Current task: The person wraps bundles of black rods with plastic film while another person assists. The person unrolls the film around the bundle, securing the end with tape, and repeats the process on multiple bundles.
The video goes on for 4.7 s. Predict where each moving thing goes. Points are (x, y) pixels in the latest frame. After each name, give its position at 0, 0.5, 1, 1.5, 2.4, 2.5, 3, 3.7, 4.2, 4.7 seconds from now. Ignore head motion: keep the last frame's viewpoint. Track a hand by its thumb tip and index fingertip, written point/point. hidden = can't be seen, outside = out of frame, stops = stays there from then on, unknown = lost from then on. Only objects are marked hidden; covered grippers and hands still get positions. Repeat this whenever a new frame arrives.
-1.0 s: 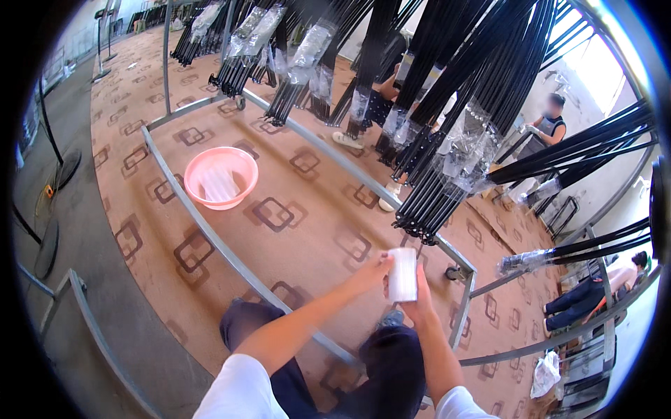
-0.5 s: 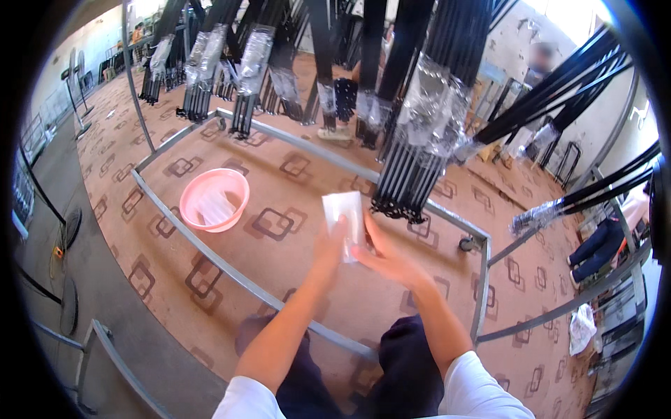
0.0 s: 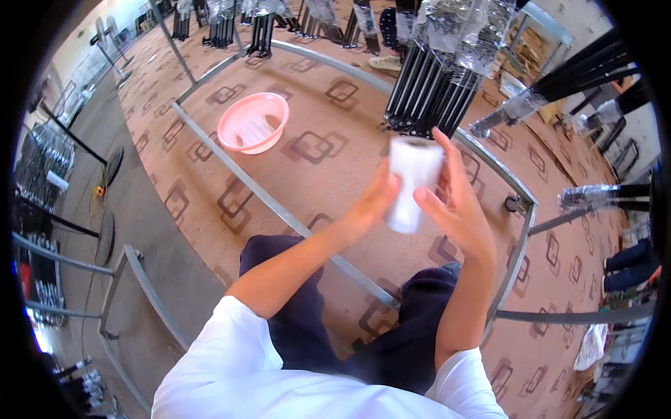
roll of clear plastic film: (412, 184) (442, 202) (517, 156) (495, 167) (507, 177) (506, 176) (498, 186) (434, 171) (449, 166) (461, 172)
left hand: (397, 174)/(414, 157) (430, 229)/(431, 184) (423, 227)/(429, 217) (421, 242)/(423, 236) (561, 42)/(557, 11) (562, 40)/(557, 9) (486, 190)/(512, 165) (416, 202)/(413, 165) (430, 191)/(436, 152) (429, 182)/(426, 165)
right hand: (419, 189)/(434, 139) (450, 209)/(461, 181) (537, 183)/(506, 160) (525, 188)/(494, 160) (529, 191)/(512, 174) (528, 191)/(511, 174) (515, 182)/(497, 179) (453, 164)/(456, 166) (476, 162)/(468, 158) (484, 170)/(468, 157)

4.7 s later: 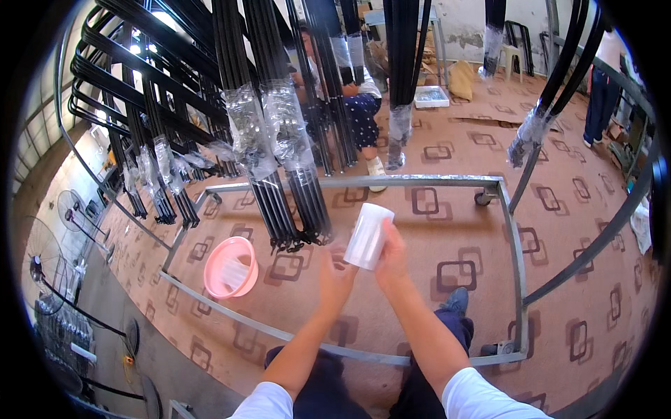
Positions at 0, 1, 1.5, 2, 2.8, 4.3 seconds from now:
roll of clear plastic film: (368, 237) (361, 242) (349, 258) (320, 306) (339, 319) (335, 313)
left hand: (354, 260)/(343, 249) (355, 274)/(340, 246) (351, 282)/(331, 250) (296, 302)/(297, 290) (333, 334)/(323, 294) (328, 308)/(332, 298)
right hand: (384, 221)/(369, 220) (382, 221)/(357, 223) (353, 240)/(347, 240) (337, 327)/(337, 299) (357, 320)/(335, 316) (350, 309)/(346, 304)

